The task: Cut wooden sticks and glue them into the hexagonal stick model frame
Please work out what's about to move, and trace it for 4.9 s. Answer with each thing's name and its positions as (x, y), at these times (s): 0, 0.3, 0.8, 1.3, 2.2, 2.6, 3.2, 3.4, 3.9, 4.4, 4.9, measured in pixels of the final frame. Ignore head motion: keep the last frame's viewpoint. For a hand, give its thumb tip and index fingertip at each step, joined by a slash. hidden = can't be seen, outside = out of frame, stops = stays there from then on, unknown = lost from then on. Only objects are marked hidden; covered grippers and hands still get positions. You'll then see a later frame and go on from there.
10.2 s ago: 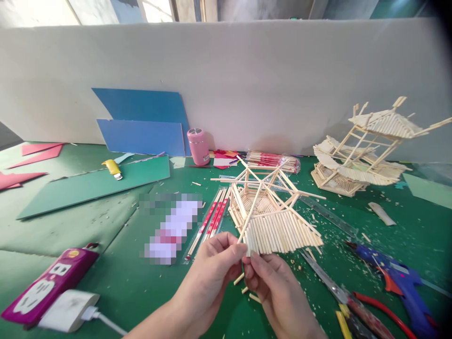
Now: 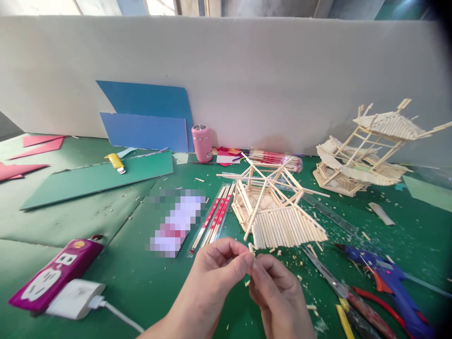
short wooden stick: (251, 250) (254, 248) (252, 242) stops
left hand: (257, 252)/(251, 266) (246, 248)/(246, 260) (247, 233)/(247, 237) (254, 234)/(251, 245) stops
right hand: (256, 265)/(252, 285) (256, 260)/(251, 273) (253, 254)/(247, 264) (256, 250)/(248, 263) (256, 254)/(251, 262) (259, 253)/(252, 258) (264, 254)/(253, 255) (262, 252)/(252, 254) (257, 256)/(252, 272) (253, 252)/(252, 265) (254, 251)/(251, 264)

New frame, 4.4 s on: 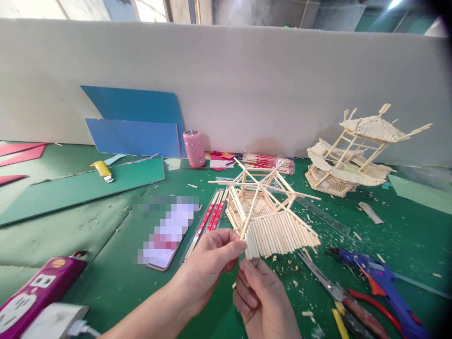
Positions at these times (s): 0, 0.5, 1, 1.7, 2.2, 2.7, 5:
left hand: (248, 242)/(242, 253) (248, 243)/(242, 254) (249, 243)/(243, 255) (248, 241)/(243, 253) (237, 261)/(240, 245) (230, 264)/(232, 241) (235, 213)/(237, 210)

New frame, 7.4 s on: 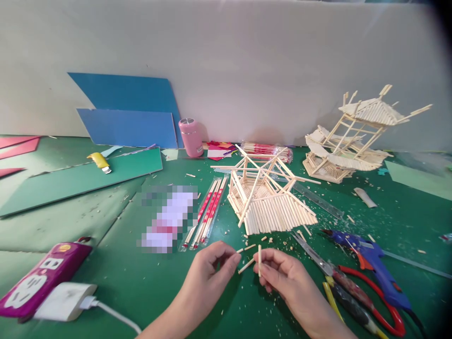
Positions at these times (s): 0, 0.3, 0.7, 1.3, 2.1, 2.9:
short wooden stick: (259, 261) (254, 265) (247, 270) (260, 272) stops
left hand: (239, 254)/(238, 270) (259, 255)/(261, 265) (249, 251)/(249, 261) (229, 247)/(234, 256) (241, 262)/(241, 268) (249, 272)/(250, 282)
right hand: (258, 264)/(254, 265) (252, 271)/(249, 275) (256, 266)/(257, 281) (270, 278)/(276, 289) (316, 222)/(311, 220) (311, 218)/(307, 216)

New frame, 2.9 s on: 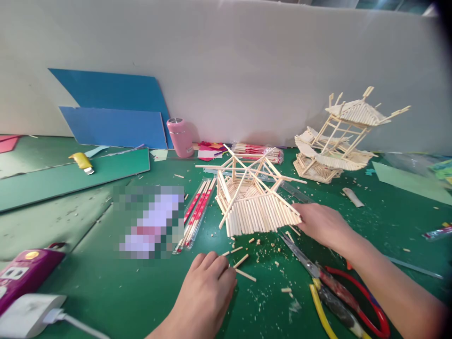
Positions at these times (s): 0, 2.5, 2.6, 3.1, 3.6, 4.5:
short wooden stick: (246, 275) (246, 275) (246, 275) (246, 275) (241, 279) (234, 269)
left hand: (232, 277)/(234, 288) (284, 334)/outside (284, 334)/outside (266, 317)/(263, 337) unknown
right hand: (299, 219)/(295, 217) (300, 217)/(302, 215) (300, 218)/(301, 215) (313, 223)/(311, 226) (248, 296)/(237, 279) (229, 262)/(229, 276)

